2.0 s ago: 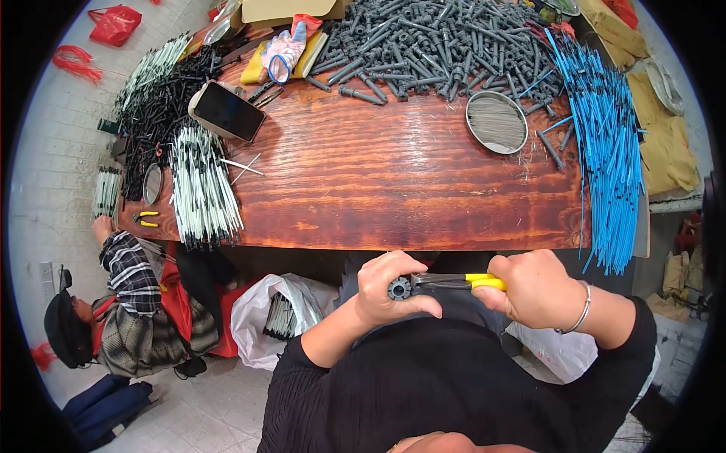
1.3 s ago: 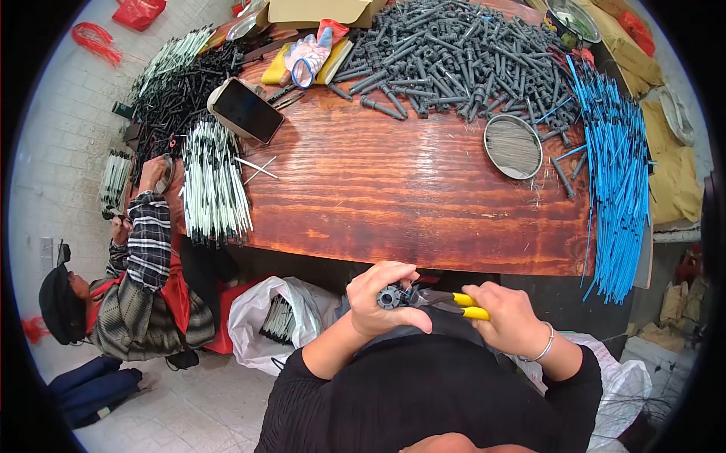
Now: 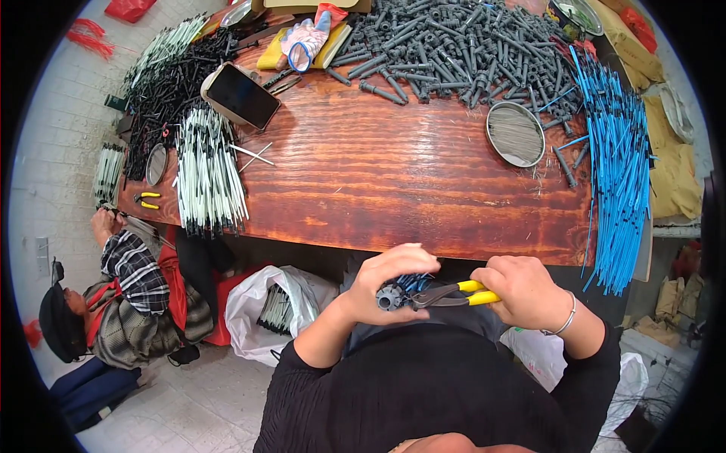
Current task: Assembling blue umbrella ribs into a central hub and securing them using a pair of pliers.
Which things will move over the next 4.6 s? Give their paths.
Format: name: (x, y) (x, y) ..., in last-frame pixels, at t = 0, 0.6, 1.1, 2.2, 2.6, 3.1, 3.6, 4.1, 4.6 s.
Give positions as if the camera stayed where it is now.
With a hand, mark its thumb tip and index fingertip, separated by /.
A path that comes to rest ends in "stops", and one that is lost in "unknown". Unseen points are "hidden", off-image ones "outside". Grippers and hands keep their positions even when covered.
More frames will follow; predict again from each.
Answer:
yellow-handled pliers: (454, 294) (464, 311) (463, 304) (467, 291) (466, 290) (470, 293) (466, 291) (465, 285) (530, 214)
blue umbrella rib assembly: (406, 289) (397, 297) (396, 291) (407, 291) (410, 291) (409, 292) (406, 286) (397, 280) (365, 284)
left hand: (430, 322)/(430, 267) (429, 329)/(429, 288) (432, 312)/(432, 282) (440, 323)/(431, 284) (449, 313)/(432, 282) (445, 317)/(430, 286) (447, 306)/(429, 278) (425, 281)/(413, 265) (188, 271)/(200, 270)
right hand: (487, 300)/(478, 278) (482, 347)/(479, 330) (485, 323)/(492, 308) (494, 304)/(492, 277) (484, 296)/(495, 279) (484, 311)/(504, 305) (479, 310)/(497, 304) (489, 299)/(495, 284) (530, 229)/(545, 208)

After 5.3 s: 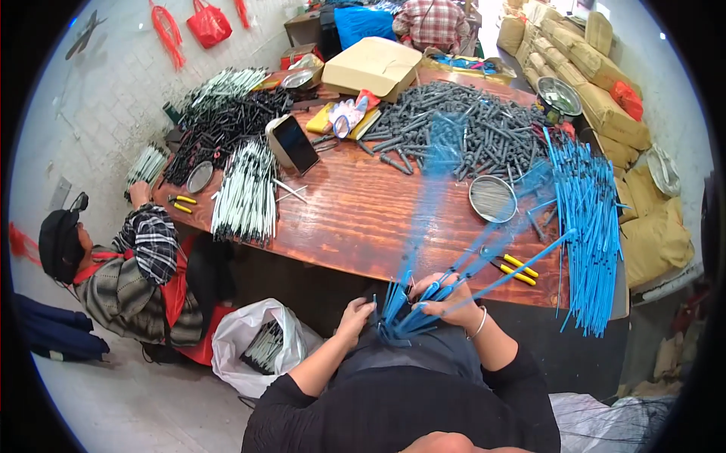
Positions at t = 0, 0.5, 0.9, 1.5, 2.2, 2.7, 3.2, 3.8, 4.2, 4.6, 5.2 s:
blue umbrella rib assembly: (425, 289) (390, 291) (373, 294) (378, 299) (386, 306) (401, 290) (477, 255) (424, 303) (418, 325) (418, 321) (414, 318)
gray plastic tubular hub: (396, 164) (396, 164) (396, 164) (396, 164) (396, 164) (396, 164) (396, 164) (419, 281) (414, 313) (411, 309) (407, 306)
left hand: (368, 296)/(372, 297) (382, 313)/(387, 290) (369, 308)/(369, 293) (378, 312)/(371, 290) (382, 318)/(386, 302) (399, 302)/(396, 287) (381, 171)/(373, 168) (413, 280)/(420, 266) (403, 321)/(416, 304) (408, 320)/(420, 303) (407, 318)/(412, 298)
right hand: (416, 309)/(415, 292) (391, 311)/(394, 300) (381, 309)/(385, 298) (384, 304)/(389, 295) (403, 338)/(398, 304) (392, 312)/(396, 305) (451, 283)/(451, 279) (430, 308)/(432, 302) (420, 332)/(421, 320) (417, 330)/(418, 316) (406, 326)/(417, 317)

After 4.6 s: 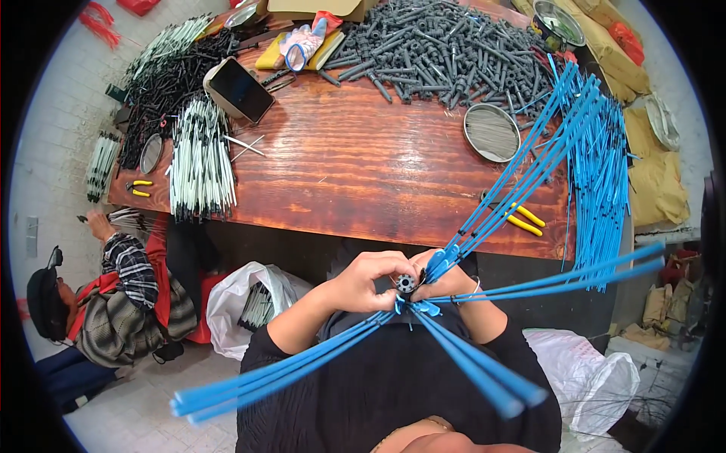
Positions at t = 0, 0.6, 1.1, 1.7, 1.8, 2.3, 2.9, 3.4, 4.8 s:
blue umbrella rib assembly: (414, 294) (409, 293) (407, 300) (396, 292) (393, 293) (390, 237) (357, 245) (367, 251) (385, 245)
gray plastic tubular hub: (405, 283) (400, 282) (399, 285) (395, 286) (393, 286) (395, 248) (359, 259) (365, 260) (372, 266)
left hand: (403, 297)/(415, 276) (400, 296)/(405, 272) (398, 301)/(404, 279) (387, 308)/(402, 259) (388, 306)/(406, 243) (354, 228)/(340, 196) (360, 268)/(352, 245) (372, 271)/(362, 246) (361, 256)/(344, 238)
right hand: (413, 303)/(413, 286) (400, 301)/(412, 288) (398, 302)/(408, 290) (394, 302)/(398, 285) (394, 300)/(394, 283) (383, 270)/(388, 255) (373, 284)/(370, 258) (376, 286)/(373, 258) (383, 269)/(382, 263)

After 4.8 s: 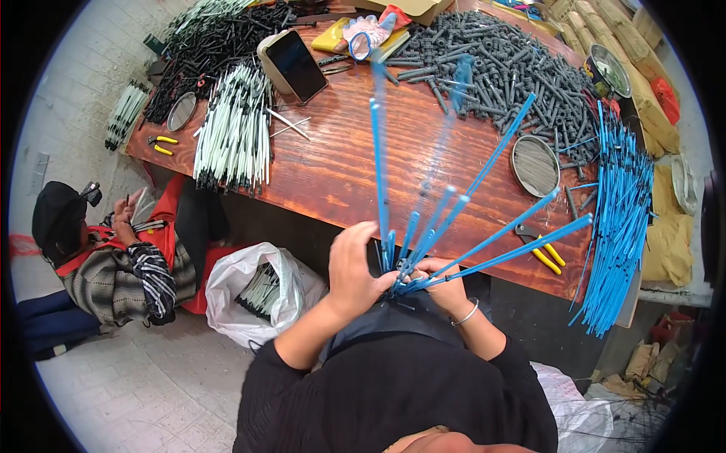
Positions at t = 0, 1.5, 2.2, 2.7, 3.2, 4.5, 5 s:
yellow-handled pliers: (541, 248) (537, 244) (449, 295) (448, 296) (452, 317) (450, 286) (451, 288)
blue umbrella rib assembly: (417, 255) (401, 251) (401, 274) (400, 279) (409, 280) (419, 265) (421, 268)
gray plastic tubular hub: (405, 275) (392, 265) (395, 279) (395, 281) (399, 282) (405, 272) (408, 274)
left hand: (395, 262)/(382, 242) (413, 272)/(404, 268) (407, 306)/(415, 279) (415, 313)/(414, 281) (416, 316)/(416, 283) (428, 304)/(415, 274) (431, 305)/(416, 271)
right hand: (408, 278)/(408, 271) (542, 263)/(545, 240) (450, 310)/(442, 295) (449, 310)/(446, 295) (442, 319)/(446, 296) (460, 310)/(454, 289) (460, 302)/(461, 279)

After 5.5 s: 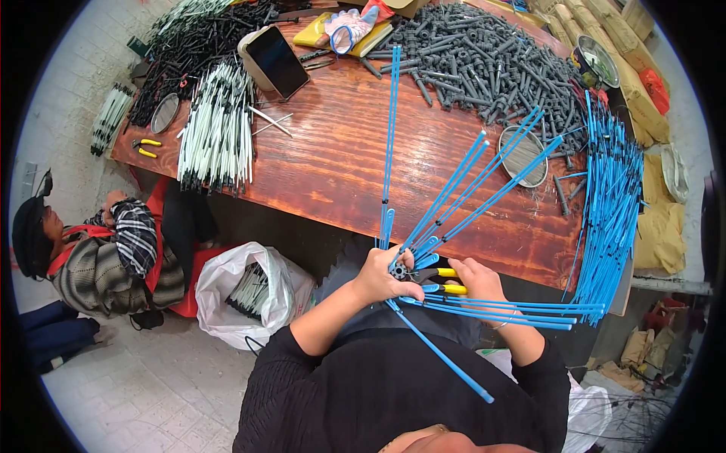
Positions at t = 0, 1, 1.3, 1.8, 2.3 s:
yellow-handled pliers: (441, 279) (448, 279) (453, 274) (509, 253) (509, 253)
blue umbrella rib assembly: (411, 263) (418, 259) (410, 250) (280, 202) (528, 137)
left hand: (423, 301)/(406, 268) (426, 285)/(411, 260) (410, 273)/(397, 257) (301, 193)/(318, 202) (322, 144)/(308, 128)
right hand: (450, 284)/(455, 266) (459, 280)/(477, 276) (467, 269)/(484, 263) (443, 260)/(463, 210) (478, 231)/(499, 199)

